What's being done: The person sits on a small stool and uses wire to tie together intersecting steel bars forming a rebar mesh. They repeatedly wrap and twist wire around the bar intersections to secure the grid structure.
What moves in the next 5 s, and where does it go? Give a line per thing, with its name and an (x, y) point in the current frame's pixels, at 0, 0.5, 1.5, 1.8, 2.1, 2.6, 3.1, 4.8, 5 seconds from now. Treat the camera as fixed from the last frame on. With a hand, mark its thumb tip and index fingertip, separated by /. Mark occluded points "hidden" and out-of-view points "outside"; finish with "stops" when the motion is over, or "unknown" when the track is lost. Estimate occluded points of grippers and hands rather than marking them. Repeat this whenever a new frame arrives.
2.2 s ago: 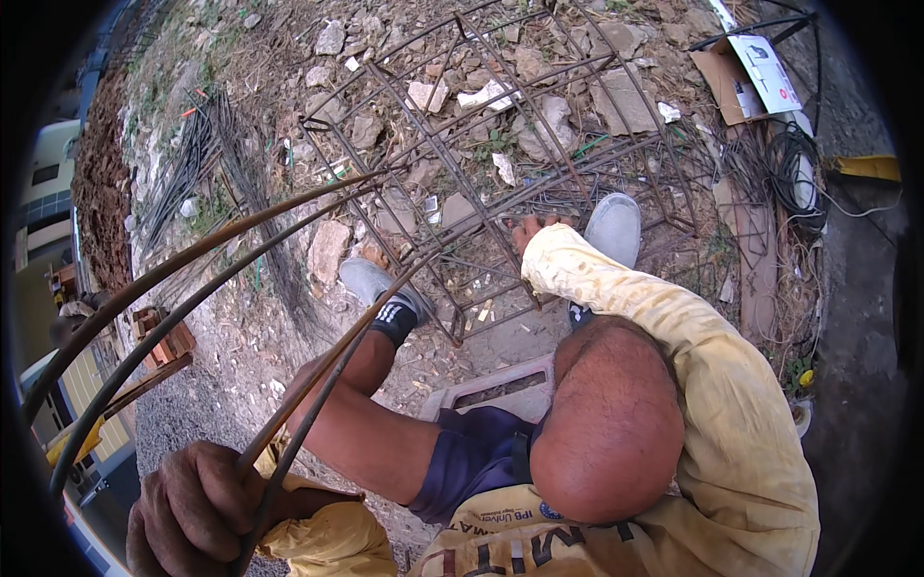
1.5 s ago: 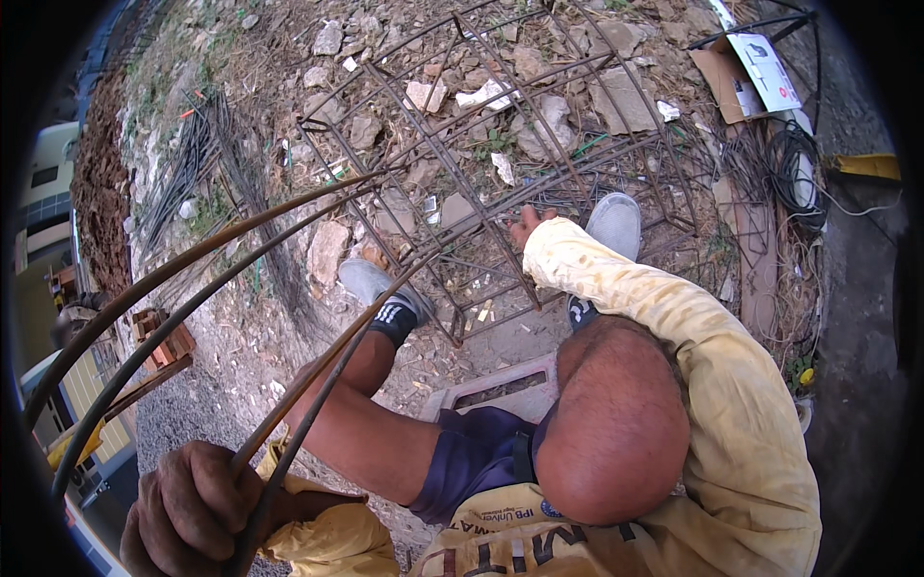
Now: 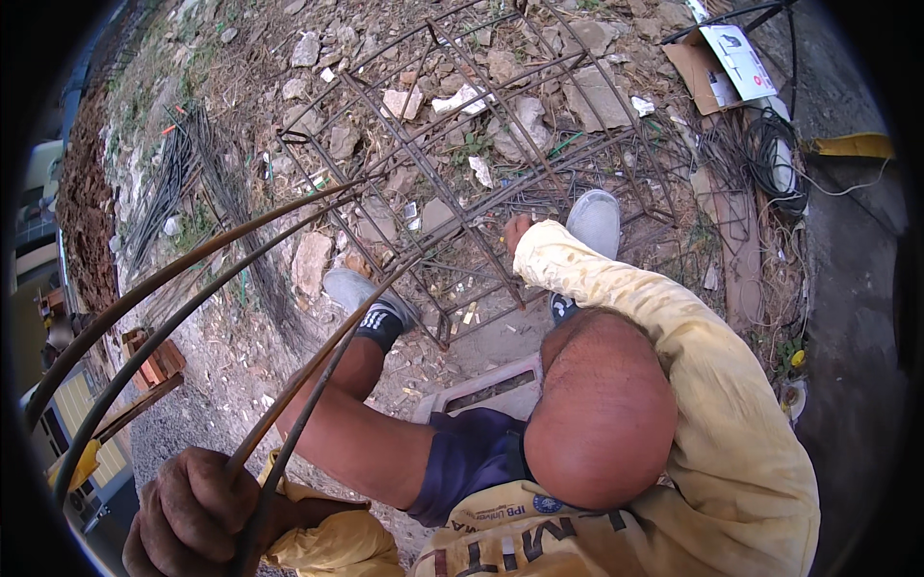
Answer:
rusty bent rebar rod: (303, 375) (312, 362) (303, 368) (297, 370) (285, 384) (196, 536) (212, 416) (145, 317) (145, 317)
left hand: (179, 451)/(183, 469) (191, 519)/(219, 515) outside outside outside/(184, 574) outside unknown
right hand: (506, 245)/(521, 240) (498, 247)/(508, 254) (503, 258)/(509, 248) (496, 244)/(504, 251) (501, 258)/(510, 257) (516, 249)/(523, 253) (510, 235)/(513, 228) (521, 245)/(528, 248) (522, 247)/(530, 249)

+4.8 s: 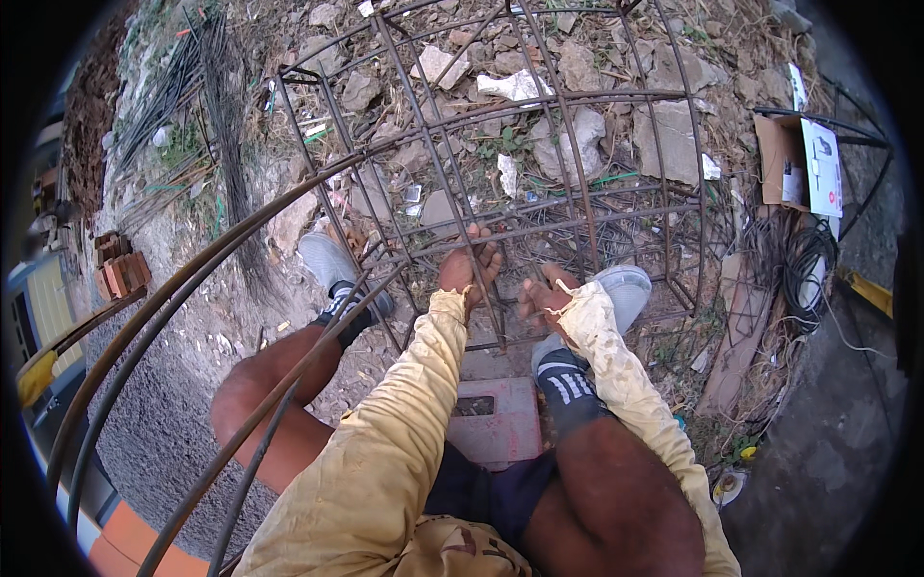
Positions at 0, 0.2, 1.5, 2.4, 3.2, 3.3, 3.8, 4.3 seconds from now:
long rusty L-shaped rebar rod: hidden hidden hidden hidden (156, 190) (156, 190) (156, 190) (203, 162)
left hand: (474, 231)/(484, 235) (490, 250)/(496, 253) (457, 294)/(465, 300) (461, 392)/(469, 382) (203, 470)/(207, 449) (215, 405)/(224, 389) (234, 217)/(229, 215) (224, 161)/(215, 156)
right hand: (526, 286)/(532, 286) (526, 289)/(534, 289) (537, 289)/(545, 275) (719, 358)/(734, 334) unknown

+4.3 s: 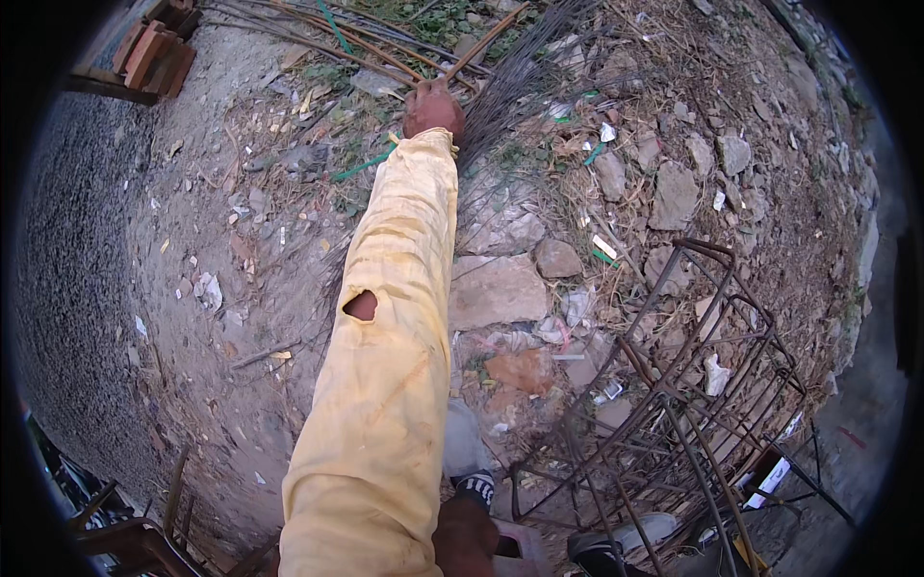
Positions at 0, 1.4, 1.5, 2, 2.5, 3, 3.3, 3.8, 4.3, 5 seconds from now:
long rusty L-shaped rebar rod: (448, 76) hidden hidden hidden hidden hidden hidden hidden hidden outside
right hand: (615, 506)/(605, 515) outside unknown

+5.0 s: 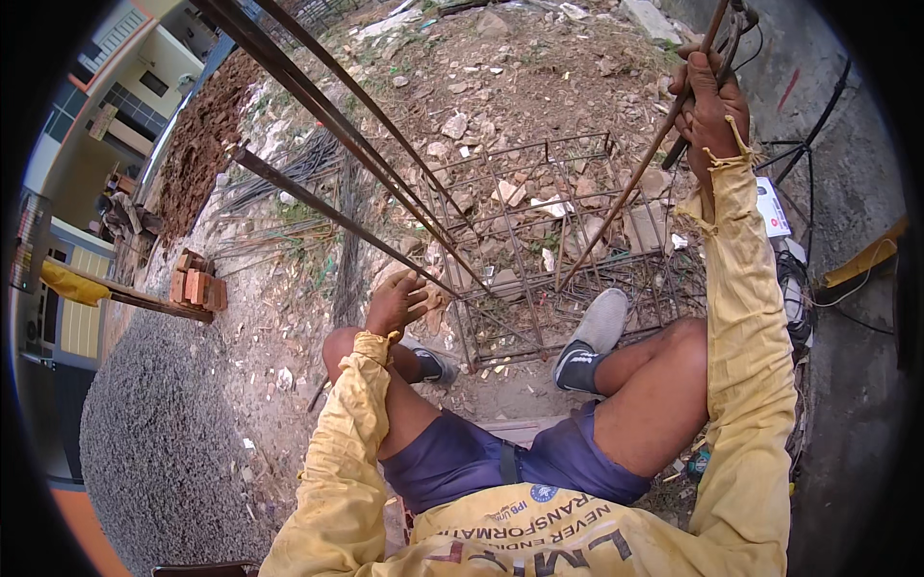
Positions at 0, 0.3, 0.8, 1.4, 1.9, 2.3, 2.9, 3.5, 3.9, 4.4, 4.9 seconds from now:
long rusty L-shaped rebar rod: (642, 166) (610, 166) (568, 156) (501, 168) (464, 170) (450, 163) (460, 158) (436, 146) (418, 171) (375, 224) (385, 235)
long-handled steel tying pincers: (722, 58) (687, 70) (606, 71) (536, 76) (490, 83) (467, 88) (496, 79) (600, 102) (580, 105) (653, 132) (745, 174)
left hand: (414, 277)/(417, 275) (428, 233)/(434, 233) (479, 252)/(478, 261) (482, 262)/(486, 247) (478, 225)/(472, 224) (463, 231)/(464, 233) (463, 231)/(465, 231) (479, 223)/(481, 223) (483, 233)/(489, 233) (465, 225)/(463, 224) (462, 227)/(463, 225)
right hand: (697, 59)/(678, 48) (664, 60)/(648, 56) (608, 30)/(593, 34) (504, 58)/(501, 63) (463, 100)/(464, 104) (449, 110)/(446, 113) (473, 85)/(471, 96) (588, 89)/(571, 89) (551, 106)/(545, 100) (656, 95)/(635, 111) (759, 178)/(745, 183)

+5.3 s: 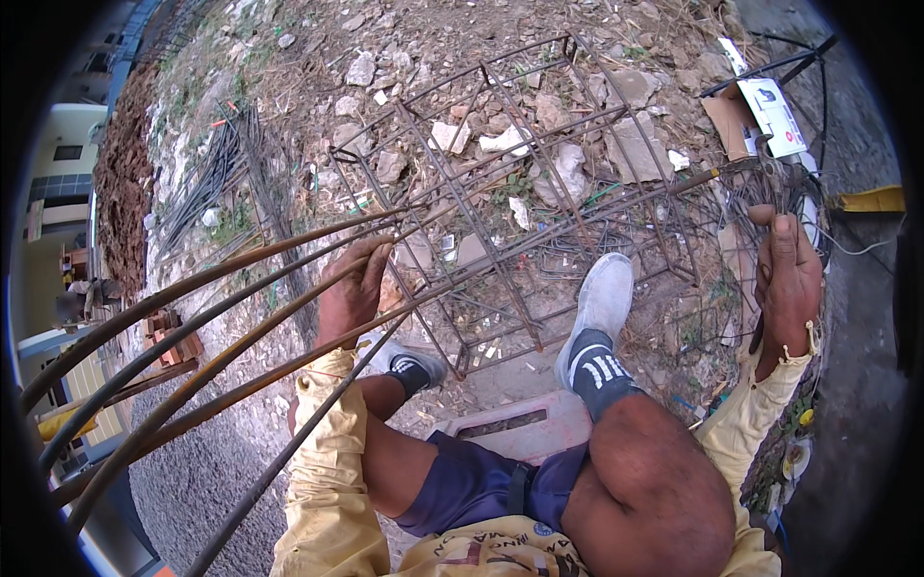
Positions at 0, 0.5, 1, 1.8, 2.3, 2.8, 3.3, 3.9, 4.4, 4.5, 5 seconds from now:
long rusty L-shaped rebar rod: (289, 309) (286, 317) (297, 319) (297, 330) (300, 352) (304, 301) (331, 284) (339, 281) (357, 302) (368, 300) (362, 305)
long-handled steel tying pincers: (754, 185) (728, 194) (766, 201) (793, 230) (768, 213) (751, 207) (734, 196) (539, 224) (514, 241) hidden hidden
left hand: (388, 251)/(386, 242) (402, 257)/(399, 252) (403, 261)/(401, 256) (367, 291)/(364, 288) (374, 313)/(373, 308) (383, 280)/(381, 276) (405, 262)/(407, 256) (390, 260)/(392, 251) (392, 262)/(394, 253) (401, 259)/(404, 251) (393, 265)/(395, 255)
right hand: (779, 215)/(754, 215) (754, 216)/(731, 219) (788, 224)/(773, 230) (815, 243)/(789, 254) (790, 227)/(767, 241) (779, 223)/(755, 237) (754, 202)/(732, 213) (531, 193)/(540, 220) (524, 213)/(530, 214) (540, 205)/(546, 205) (499, 177)/(505, 192)

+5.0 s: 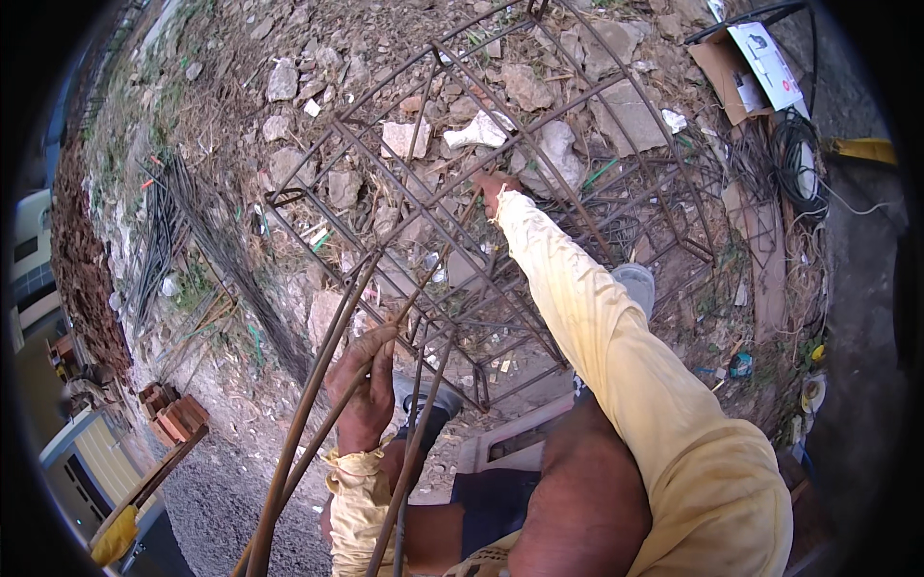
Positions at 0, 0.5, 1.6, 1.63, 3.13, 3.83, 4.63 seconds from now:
left hand: (387, 348)/(386, 335) (381, 350)/(383, 338) (388, 346)/(389, 332) (388, 347)/(388, 333) (391, 348)/(387, 332) (410, 322)/(407, 315) (420, 327)/(402, 311)
right hand: (472, 173)/(481, 186) (466, 169)/(480, 182) (469, 164)/(486, 168) (468, 165)/(485, 168) (457, 186)/(476, 185) (454, 188)/(471, 186) (501, 213)/(519, 211)

